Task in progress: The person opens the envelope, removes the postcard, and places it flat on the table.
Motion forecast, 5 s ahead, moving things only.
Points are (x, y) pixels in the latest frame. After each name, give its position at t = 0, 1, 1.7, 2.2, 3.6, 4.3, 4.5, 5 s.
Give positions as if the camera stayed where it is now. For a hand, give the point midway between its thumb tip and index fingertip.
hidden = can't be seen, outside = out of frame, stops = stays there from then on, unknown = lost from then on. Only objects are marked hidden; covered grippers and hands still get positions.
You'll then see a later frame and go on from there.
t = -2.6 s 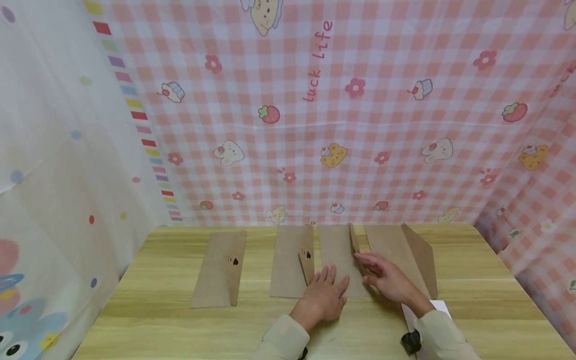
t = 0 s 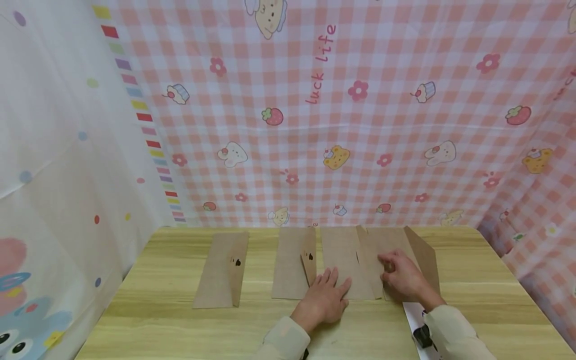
right hand: (374, 263) (363, 248) stops

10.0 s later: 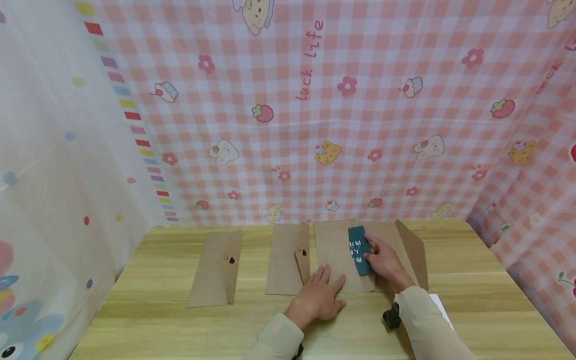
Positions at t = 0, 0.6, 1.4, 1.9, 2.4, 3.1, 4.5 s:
teal postcard with white Chinese text: (359, 251) (360, 251) (362, 250) (363, 251) (364, 250) (366, 251) (371, 251)
right hand: (360, 241) (362, 241) (366, 242) (368, 241) (369, 241) (372, 241) (375, 242)

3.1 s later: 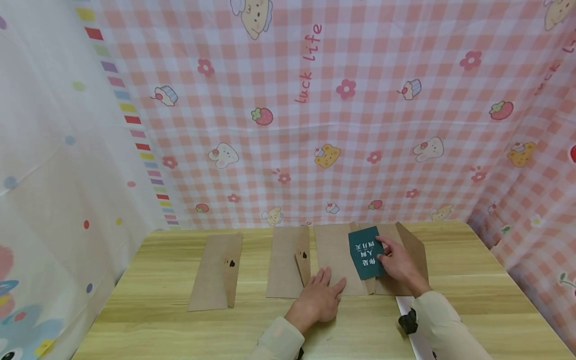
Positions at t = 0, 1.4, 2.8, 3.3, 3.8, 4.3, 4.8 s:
teal postcard with white Chinese text: (366, 253) (372, 253) (381, 255) (383, 256) (386, 262) (388, 265) (389, 269)
right hand: (372, 244) (376, 244) (385, 245) (387, 246) (391, 252) (393, 254) (393, 256)

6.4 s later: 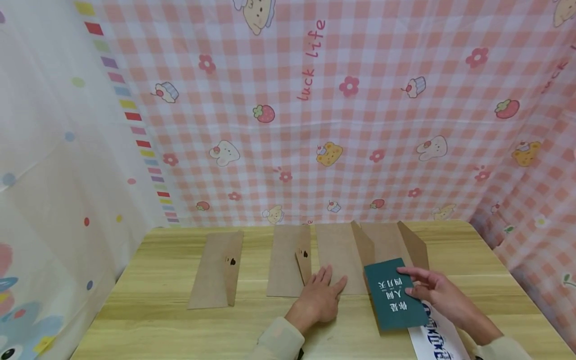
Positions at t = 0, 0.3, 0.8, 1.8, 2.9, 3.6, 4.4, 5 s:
teal postcard with white Chinese text: (394, 294) (393, 301) (390, 312) (381, 325) (380, 330) (379, 331) (376, 330) (374, 330)
right hand: (395, 274) (392, 279) (388, 287) (380, 301) (378, 305) (376, 305) (373, 306) (371, 307)

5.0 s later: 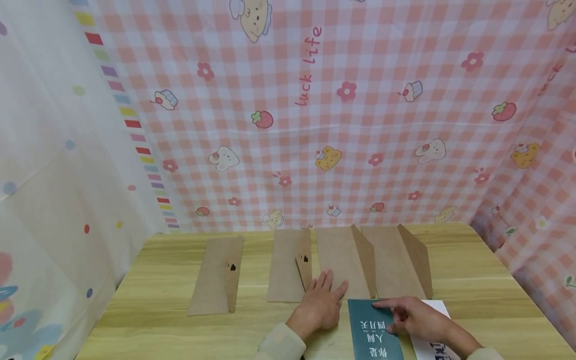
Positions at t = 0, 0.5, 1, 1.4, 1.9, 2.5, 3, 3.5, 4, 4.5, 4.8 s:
right hand: (372, 311) (371, 312) (371, 312) (370, 311) (369, 308) (365, 302) (358, 293) (349, 284) (336, 275) (316, 276) (310, 273)

